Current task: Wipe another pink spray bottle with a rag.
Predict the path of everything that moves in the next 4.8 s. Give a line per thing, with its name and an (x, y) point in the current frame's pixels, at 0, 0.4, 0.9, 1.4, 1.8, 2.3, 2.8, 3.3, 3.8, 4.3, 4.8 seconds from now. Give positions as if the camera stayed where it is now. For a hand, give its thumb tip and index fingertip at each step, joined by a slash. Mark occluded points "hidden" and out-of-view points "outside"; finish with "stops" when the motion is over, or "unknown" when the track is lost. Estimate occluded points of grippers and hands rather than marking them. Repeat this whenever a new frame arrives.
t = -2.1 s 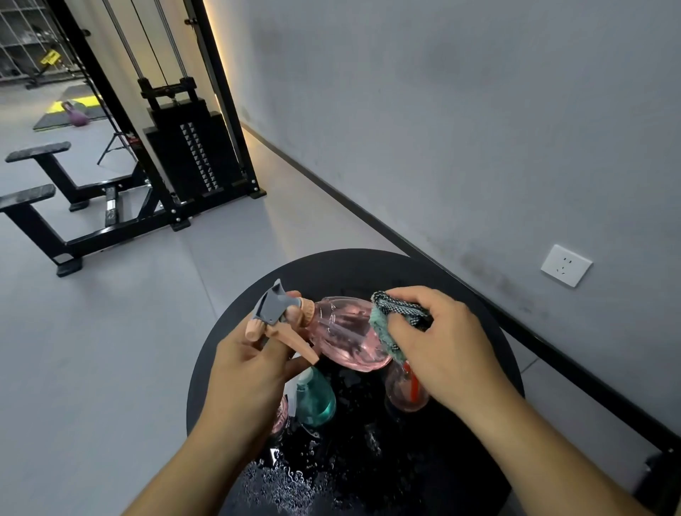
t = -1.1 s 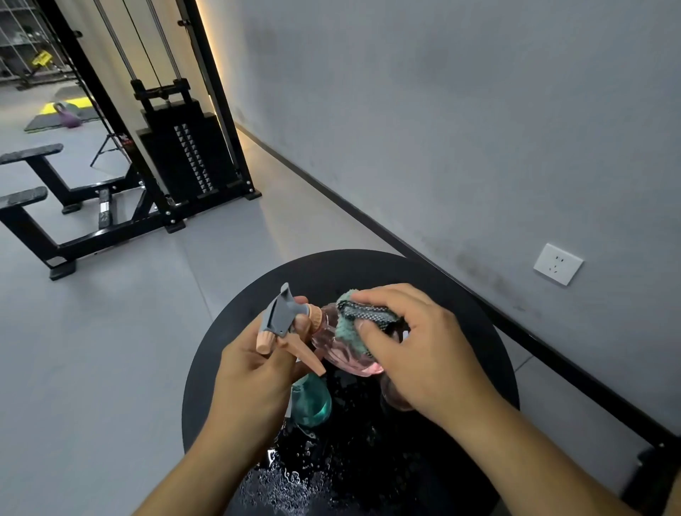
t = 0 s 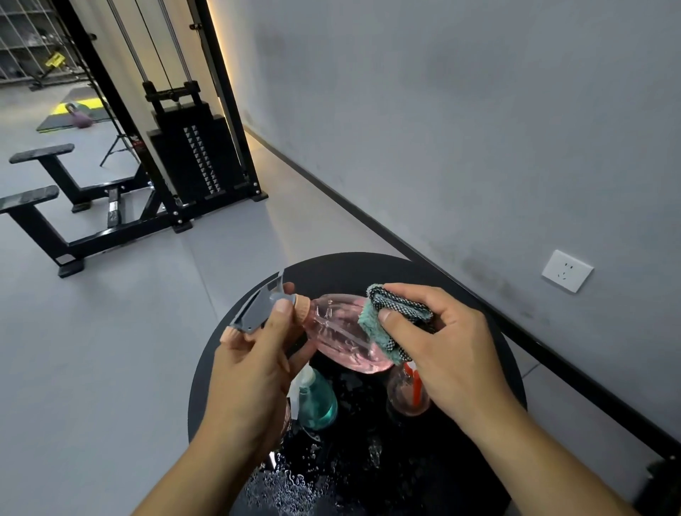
pink spray bottle with gray head: (336, 328) (334, 323) (350, 339) (353, 341) (348, 334) (341, 325) (346, 327) (356, 337) (358, 347) (342, 328) (330, 323)
green and black rag: (390, 317) (388, 317) (382, 322) (384, 325) (388, 321) (387, 313) (400, 315) (397, 322) (382, 325) (382, 317) (364, 320)
left hand: (289, 304)/(308, 312) (289, 307)/(308, 308) (317, 326)/(321, 314) (321, 334)/(324, 312) (306, 319)/(313, 307) (286, 311)/(299, 303) (292, 310)/(298, 304) (321, 327)/(318, 308) (333, 335)/(327, 310) (289, 316)/(298, 305) (281, 306)/(300, 310)
right hand: (386, 313)/(384, 291) (384, 316)/(381, 292) (388, 319)/(372, 298) (389, 320)/(376, 298) (391, 316)/(379, 293) (394, 314)/(379, 290) (403, 308)/(391, 286) (399, 314)/(384, 293) (386, 318)/(371, 300) (387, 321)/(372, 295) (375, 334)/(358, 295)

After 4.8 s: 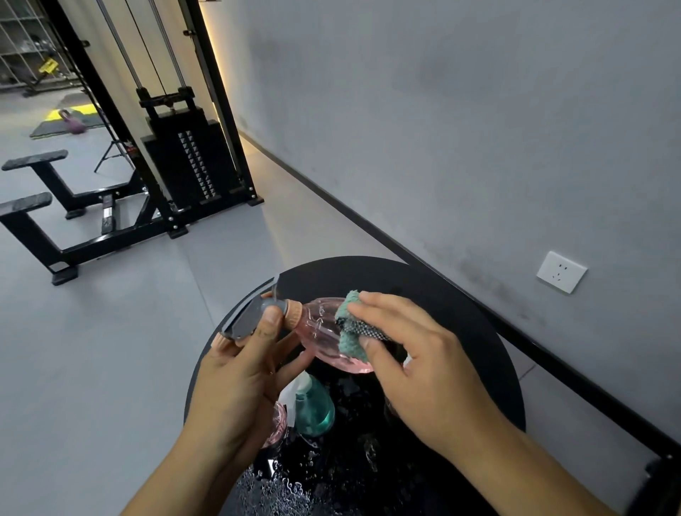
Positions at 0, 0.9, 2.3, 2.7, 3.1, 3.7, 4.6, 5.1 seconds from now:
pink spray bottle with gray head: (325, 330) (298, 339) (324, 330) (327, 330) (332, 323) (341, 330) (322, 337) (287, 343)
green and black rag: (359, 327) (340, 350) (357, 325) (358, 326) (376, 318) (389, 322) (371, 337) (392, 329)
left hand: (275, 314)/(295, 317) (270, 306)/(265, 314) (299, 322)/(279, 306) (306, 322)/(284, 299) (310, 312)/(284, 293) (314, 330)/(294, 295) (302, 321)/(303, 313) (244, 298)/(275, 314)
right hand: (370, 340)/(352, 301) (345, 368)/(326, 335) (366, 332)/(354, 305) (369, 334)/(354, 310) (381, 325)/(366, 302) (393, 319)/(376, 296) (371, 341)/(363, 318) (389, 328)/(383, 308)

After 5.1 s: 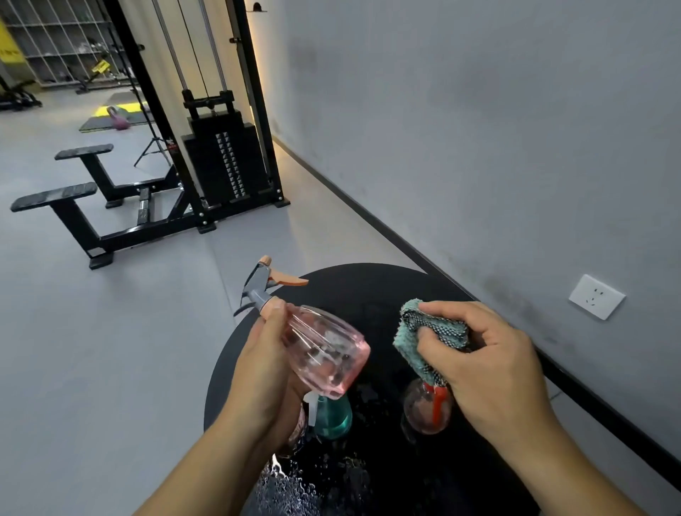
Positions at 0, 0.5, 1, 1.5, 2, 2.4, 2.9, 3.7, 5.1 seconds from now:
pink spray bottle with gray head: (317, 342) (326, 359) (351, 358) (386, 389) (382, 384) (383, 386) (383, 379) (378, 381) (369, 364)
green and black rag: (426, 337) (428, 343) (444, 327) (417, 308) (410, 314) (408, 316) (443, 314) (421, 316) (425, 330)
left hand: (281, 294)/(306, 313) (324, 304)/(335, 333) (363, 365)/(355, 313) (421, 433)/(398, 345) (403, 429)/(403, 347) (406, 430)/(402, 342) (405, 427)/(399, 338) (404, 428)/(395, 337) (389, 407)/(380, 330)
right hand: (422, 336)/(419, 315) (424, 340)/(420, 318) (441, 320)/(442, 299) (421, 320)/(414, 292) (418, 326)/(405, 302) (416, 327)/(404, 303) (446, 313)/(436, 288) (425, 324)/(414, 300) (429, 329)/(418, 309)

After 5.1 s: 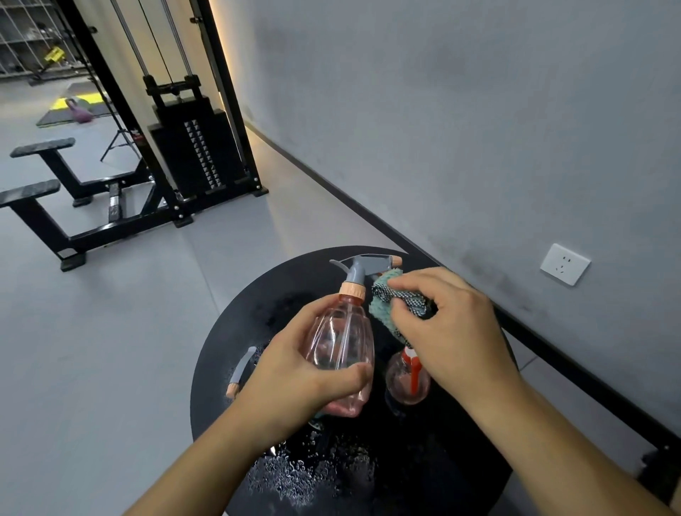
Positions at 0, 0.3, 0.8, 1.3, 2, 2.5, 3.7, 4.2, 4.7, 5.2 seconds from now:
pink spray bottle with gray head: (343, 339) (332, 337) (337, 342) (327, 332) (337, 343) (333, 346) (300, 312) (302, 316) (305, 319) (333, 334)
green and black rag: (395, 302) (395, 308) (400, 301) (437, 284) (421, 291) (394, 301) (417, 300) (419, 300) (420, 300) (419, 291)
left hand: (364, 379)/(352, 306) (356, 371)/(340, 304) (350, 376)/(347, 311) (342, 375)/(332, 293) (336, 381)/(342, 308) (332, 381)/(343, 309) (305, 305)/(316, 297) (303, 303)/(331, 299) (298, 292)/(336, 311) (333, 313)/(342, 318)
right hand: (399, 301)/(387, 283) (397, 301)/(389, 284) (398, 290)/(395, 273) (438, 269)/(437, 252) (419, 284)/(407, 265) (398, 297)/(385, 280) (413, 285)/(410, 268) (416, 287)/(412, 275) (416, 287)/(415, 272) (417, 279)/(418, 262)

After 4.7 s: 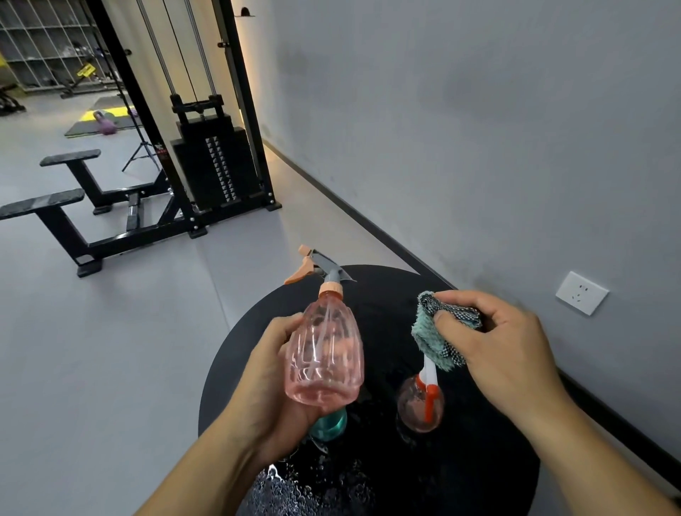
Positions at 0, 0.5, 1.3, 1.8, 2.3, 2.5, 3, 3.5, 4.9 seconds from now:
pink spray bottle with gray head: (326, 343) (352, 360) (385, 366) (378, 371) (384, 378) stops
green and black rag: (442, 329) (441, 320) (452, 309) (439, 323) (455, 311) (450, 314) (441, 309) (445, 308) (426, 317)
left hand: (322, 316)/(355, 335) (355, 338)/(360, 342) (364, 381)/(378, 342) (357, 396)/(373, 340) (366, 407)/(381, 345) (364, 405)/(380, 343) (365, 404)/(378, 343) (365, 406)/(382, 343) (372, 420)/(383, 352)
right hand: (437, 316)/(436, 301) (439, 308)/(440, 291) (455, 307)/(449, 285) (443, 322)/(433, 302) (459, 312)/(450, 292) (453, 316)/(445, 297) (446, 319)/(436, 298) (446, 319)/(439, 299) (431, 321)/(423, 301)

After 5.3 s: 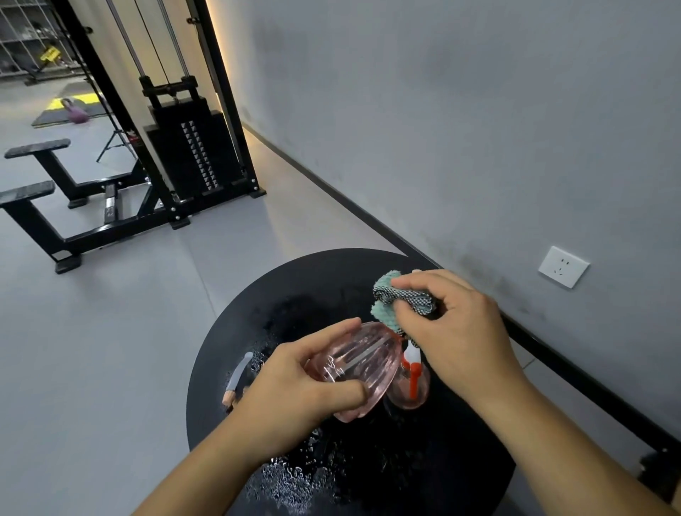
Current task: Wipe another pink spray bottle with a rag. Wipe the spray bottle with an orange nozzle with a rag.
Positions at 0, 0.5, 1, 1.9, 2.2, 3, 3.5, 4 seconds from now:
pink spray bottle with gray head: (365, 361) (331, 322) (373, 375) (359, 396) (363, 390) (376, 415) (366, 399) (366, 399)
green and black rag: (398, 299) (464, 299) (517, 332) (489, 343) (493, 344) (512, 361) (525, 346) (512, 339)
left hand: (356, 400)/(366, 331) (332, 371)/(327, 322) (406, 445)/(358, 369) (389, 423)/(351, 392) (386, 412)/(351, 382) (375, 408)/(374, 374) (410, 376)/(390, 344) (424, 378)/(412, 366)
right hand: (404, 305)/(394, 284) (464, 287)/(466, 271) (518, 317)/(520, 298) (490, 333)/(488, 316) (494, 335)/(491, 319) (519, 349)/(515, 329) (532, 337)/(526, 315) (517, 329)/(513, 310)

